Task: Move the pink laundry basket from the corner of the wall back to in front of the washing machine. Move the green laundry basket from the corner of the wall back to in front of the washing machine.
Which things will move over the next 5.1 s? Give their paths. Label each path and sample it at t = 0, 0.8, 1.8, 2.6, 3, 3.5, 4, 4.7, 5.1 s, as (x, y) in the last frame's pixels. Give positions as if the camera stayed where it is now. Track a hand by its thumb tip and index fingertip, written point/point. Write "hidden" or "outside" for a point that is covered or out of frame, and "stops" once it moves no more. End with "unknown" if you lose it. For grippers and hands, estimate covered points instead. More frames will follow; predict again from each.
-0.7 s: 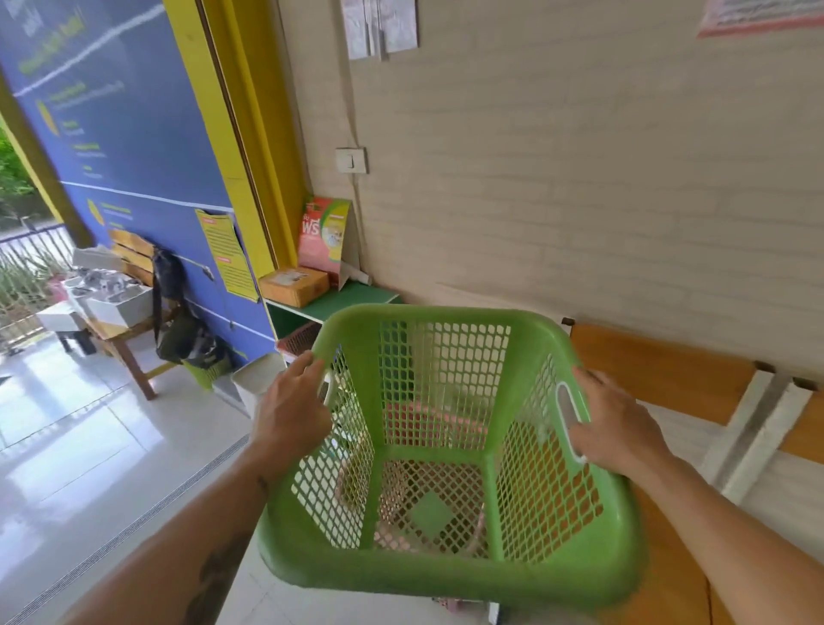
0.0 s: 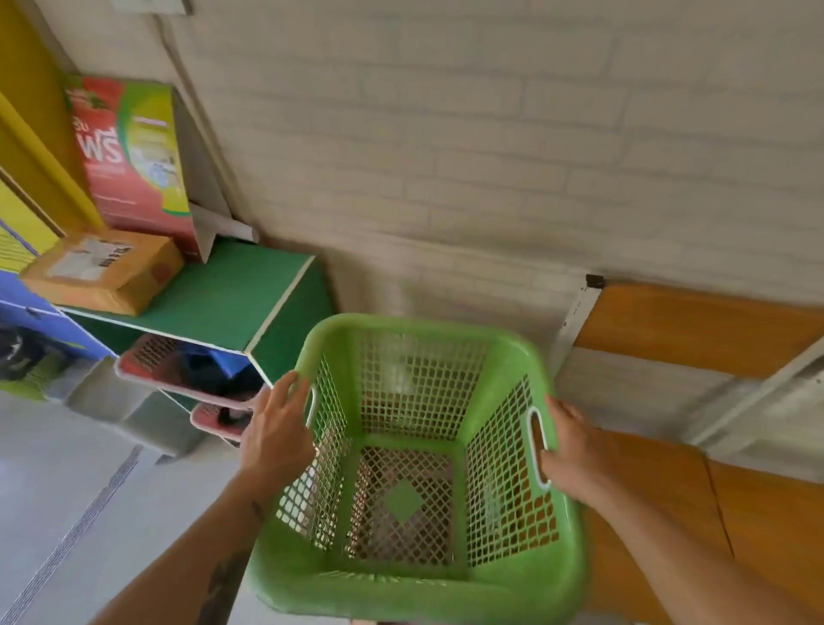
green plastic laundry basket: (418, 470) (400, 480) hidden hidden hidden hidden hidden hidden hidden
left hand: (292, 433)/(310, 377) (322, 461)/(335, 433) unknown
right hand: (551, 462)/(549, 389) (488, 490)/(504, 454) unknown

